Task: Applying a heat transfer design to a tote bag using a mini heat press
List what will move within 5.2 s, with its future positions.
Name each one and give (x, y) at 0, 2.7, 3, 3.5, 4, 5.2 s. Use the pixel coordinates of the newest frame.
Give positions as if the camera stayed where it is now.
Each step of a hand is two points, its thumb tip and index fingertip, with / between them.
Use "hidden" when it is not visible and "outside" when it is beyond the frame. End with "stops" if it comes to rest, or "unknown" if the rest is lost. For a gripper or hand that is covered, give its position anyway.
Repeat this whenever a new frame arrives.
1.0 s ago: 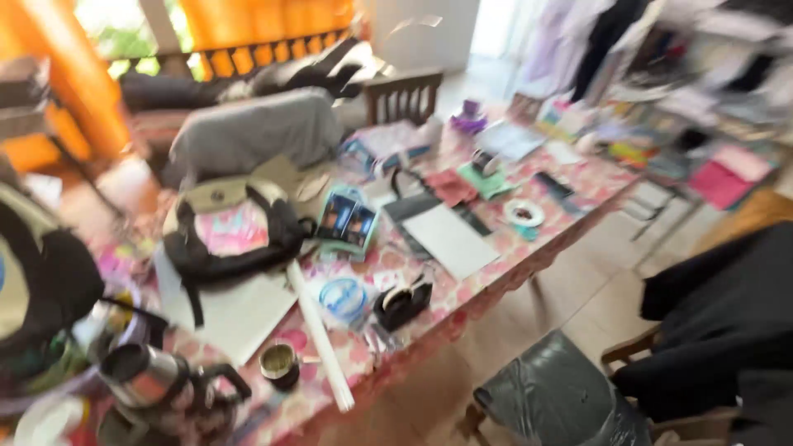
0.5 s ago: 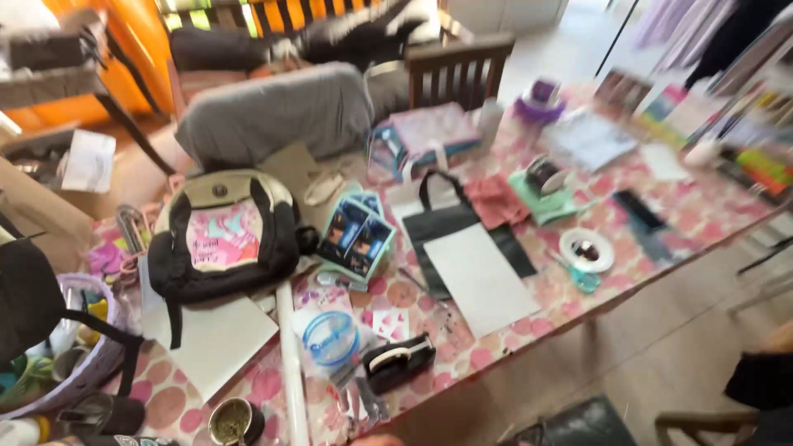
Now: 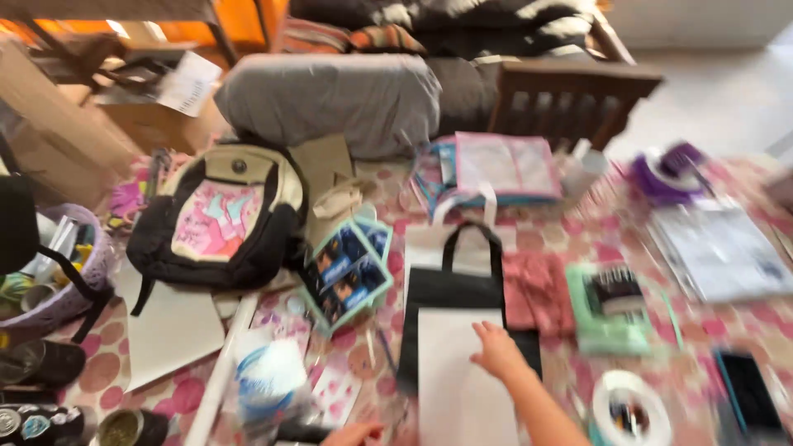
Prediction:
black tote bag: (456, 304) (492, 355) (507, 352) (526, 378) (483, 397) (461, 368)
white cardboard sheet: (463, 378) (587, 331) (561, 337) hidden hidden hidden
left hand: (379, 439)/(391, 424) (449, 366)/(459, 356) (468, 371)/(474, 361) (499, 370)/(505, 362) (455, 343)/(454, 332) (245, 414)/(204, 407)
right hand: (471, 360)/(473, 323) (705, 326)/(668, 311) (656, 336)/(628, 316) (574, 341)/(566, 353) (516, 352)/(505, 352) unknown

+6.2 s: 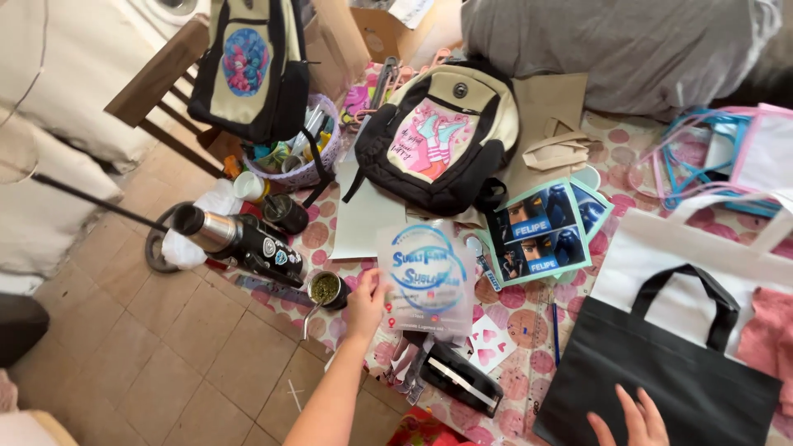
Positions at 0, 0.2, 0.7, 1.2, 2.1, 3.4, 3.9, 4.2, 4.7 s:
clear blue-logo transfer sheet with black text: (419, 273) (421, 250) (637, 419) (652, 416) (656, 416) (653, 418) (646, 418) stops
small piece of tape: hidden hidden hidden hidden hidden (726, 431) (713, 424) (714, 426) (691, 395)
left hand: (386, 284)/(385, 275) (392, 273)/(393, 270) (588, 398)/(594, 386) (588, 403)/(604, 382) (445, 368)/(452, 348) (595, 415)/(617, 384) (599, 430)/(625, 392) stops
right hand: (593, 412)/(621, 393) (597, 423)/(627, 400) outside outside (496, 408)/(493, 388) outside/(739, 429) outside/(731, 423) outside/(730, 423) (702, 400)/(696, 392)

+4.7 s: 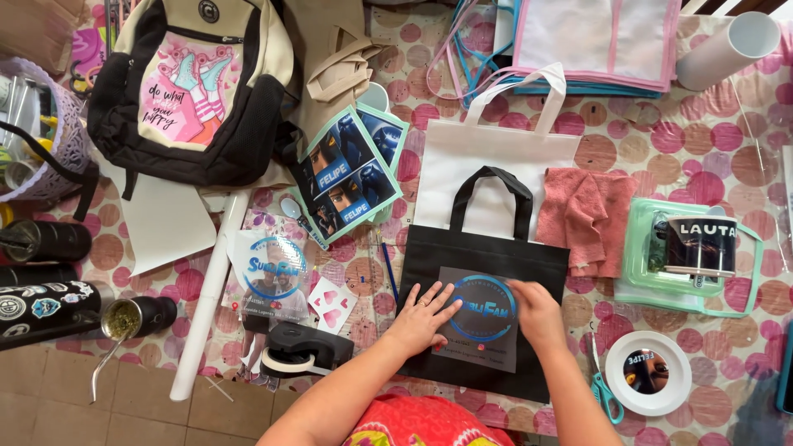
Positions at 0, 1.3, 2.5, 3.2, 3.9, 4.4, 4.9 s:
clear blue-logo transfer sheet with black text: (478, 318) (478, 318) (478, 318) (478, 318) (478, 318) (527, 244) (561, 167)
small piece of tape: (509, 282) hidden (488, 268) (488, 268) (488, 268) hidden hidden
left hand: (444, 342)/(462, 302) (468, 301)/(472, 268) (305, 362)/(305, 336) (450, 366)/(460, 354) (428, 362)/(446, 324) (431, 370)/(440, 312) (285, 282)/(256, 263)
right hand: (511, 289)/(506, 284) (499, 270)/(505, 256) (380, 358)/(381, 361) (473, 365)/(477, 364) (504, 345)/(534, 332) (585, 247)/(602, 232) (571, 191)/(591, 196)

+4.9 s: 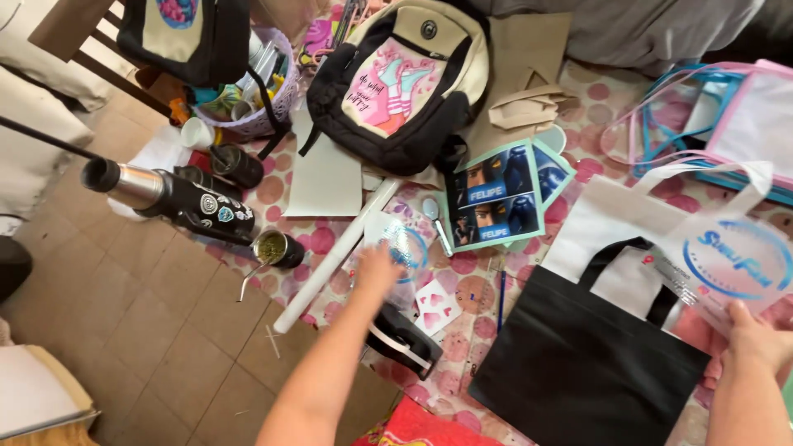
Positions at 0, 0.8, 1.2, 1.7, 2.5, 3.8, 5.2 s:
clear blue-logo transfer sheet with black text: (729, 266) (706, 296) stops
clear blue-logo transfer sheet with white text: (401, 256) (398, 259) (478, 303) (574, 387) stops
small piece of tape: hidden (676, 396) (636, 381) (660, 391) (685, 399) (587, 342) (596, 343)
left hand: (404, 269)/(385, 243) (365, 265)/(368, 262) (441, 317)/(442, 306) (524, 366)/(538, 344) (535, 392)/(569, 367) (546, 384)/(569, 371) (397, 356)/(394, 319)
right hand: (733, 295)/(756, 309) (620, 408)/(673, 408) (587, 412)/(629, 391) (610, 405)/(655, 403) (633, 410)/(684, 410) (593, 347)/(595, 348) (434, 378)/(440, 383)

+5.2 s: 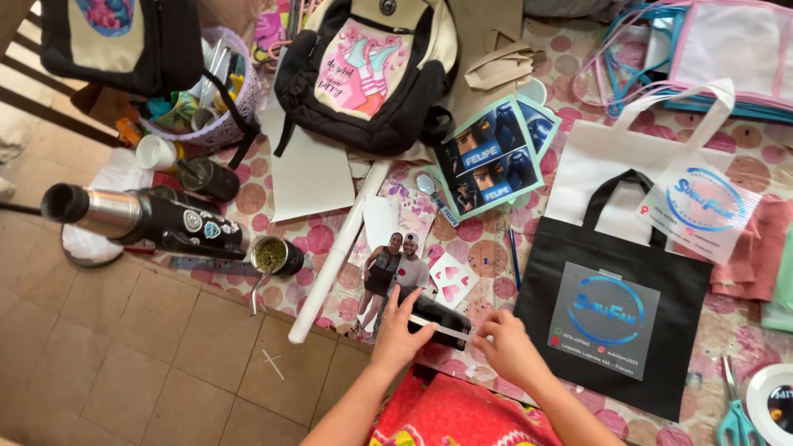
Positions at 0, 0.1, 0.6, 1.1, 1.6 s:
small piece of tape: (463, 336) (468, 336) (508, 335) (583, 359) hidden
left hand: (435, 324)/(421, 290) (437, 326)/(425, 293) (438, 330)/(418, 289) (561, 374)/(573, 358) (562, 370)/(584, 357)
right hand: (473, 339)/(479, 343) (480, 339)/(485, 339) (514, 341)/(516, 341) (592, 362)/(594, 367) (599, 360)/(603, 373)

